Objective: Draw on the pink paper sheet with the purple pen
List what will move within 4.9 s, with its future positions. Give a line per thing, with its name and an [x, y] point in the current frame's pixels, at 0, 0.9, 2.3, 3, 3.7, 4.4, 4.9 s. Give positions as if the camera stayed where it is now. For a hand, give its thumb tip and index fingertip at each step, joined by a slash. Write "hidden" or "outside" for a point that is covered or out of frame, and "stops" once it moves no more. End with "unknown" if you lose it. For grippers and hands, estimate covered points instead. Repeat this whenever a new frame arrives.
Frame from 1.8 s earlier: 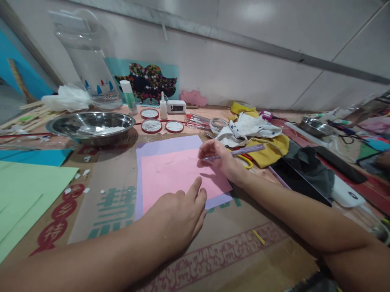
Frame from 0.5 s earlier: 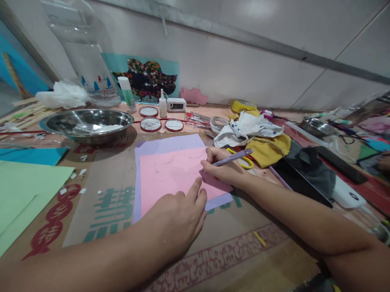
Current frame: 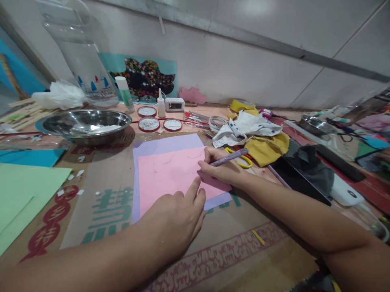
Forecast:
purple pen: [224, 160] [225, 159] [227, 156] [223, 155] [217, 164] stops
pink paper sheet: [179, 174] [179, 174] [179, 174] [181, 180] [178, 184] stops
left hand: [200, 211]/[201, 194] [200, 211]/[201, 194] [201, 211]/[201, 193] [169, 157]/[161, 148] [170, 163]/[157, 163] stops
right hand: [198, 163]/[209, 165] [202, 160]/[212, 163] [204, 159]/[214, 162] [194, 158]/[201, 156] [190, 169]/[200, 170] stops

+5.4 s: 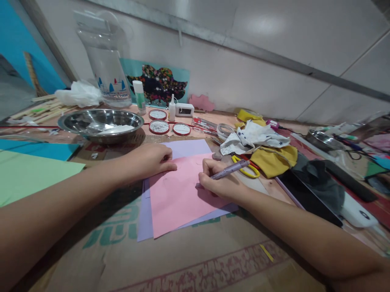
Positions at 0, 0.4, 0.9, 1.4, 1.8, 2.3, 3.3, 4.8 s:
purple pen: [226, 171] [227, 171] [227, 173] [229, 170] [229, 170] [229, 169] [228, 164] [212, 193]
left hand: [178, 167]/[165, 166] [178, 167]/[165, 165] [177, 167]/[164, 165] [177, 167]/[165, 165] [177, 167]/[165, 165] [177, 167]/[165, 165] [179, 174]/[178, 163] [183, 196]/[187, 172]
right hand: [197, 177]/[207, 179] [197, 176]/[207, 179] [198, 180]/[208, 181] [200, 171]/[209, 175] [200, 172]/[210, 175] [201, 174]/[210, 176] [214, 158]/[214, 156] [193, 187]/[190, 187]

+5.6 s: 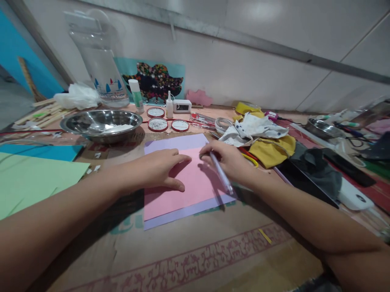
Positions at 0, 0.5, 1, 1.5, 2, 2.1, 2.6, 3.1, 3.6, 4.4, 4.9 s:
purple pen: [220, 170] [226, 153] [225, 168] [223, 164] [223, 163] [223, 163] [223, 163] [224, 163] [223, 164] stops
left hand: [185, 189]/[189, 164] [178, 167]/[178, 149] [182, 169]/[184, 155] stops
right hand: [204, 159]/[201, 157] [216, 146]/[214, 145] [196, 167]/[202, 165] [197, 166]/[207, 169] [197, 167]/[207, 169] [197, 166]/[207, 169] [196, 168]/[207, 169] [197, 169]/[207, 170] [197, 170]/[207, 171] [197, 173]/[208, 173] [194, 169]/[205, 172]

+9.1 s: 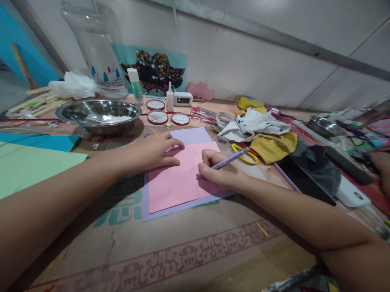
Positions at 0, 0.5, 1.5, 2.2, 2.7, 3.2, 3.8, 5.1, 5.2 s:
purple pen: [225, 161] [224, 165] [223, 164] [225, 165] [233, 156] [232, 152] [232, 147] [227, 151] [227, 151]
left hand: [182, 162]/[183, 148] [182, 162]/[183, 148] [183, 162]/[183, 148] [182, 162]/[183, 148] [182, 162]/[183, 147] [171, 154]/[175, 141] stops
right hand: [198, 168]/[209, 169] [194, 169]/[206, 171] [199, 173]/[209, 173] [198, 172]/[209, 172] [202, 154]/[209, 160] [201, 152]/[213, 155] [204, 147]/[214, 153] [201, 152]/[211, 156] [201, 152]/[211, 156]

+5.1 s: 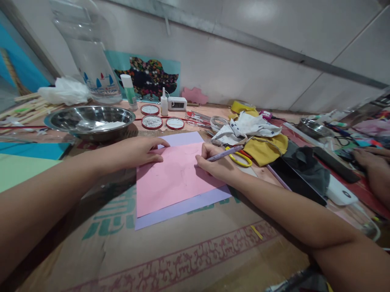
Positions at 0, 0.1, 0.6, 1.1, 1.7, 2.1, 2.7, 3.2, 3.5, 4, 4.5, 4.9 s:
right hand: [195, 156]/[205, 160] [195, 156]/[205, 160] [197, 160]/[207, 162] [198, 162]/[208, 164] [197, 155]/[207, 159] [198, 155]/[207, 159] [198, 155]/[207, 159] [200, 158]/[208, 160] [200, 159]/[209, 161] [202, 162]/[211, 163] [200, 161]/[209, 163] [198, 162]/[208, 165]

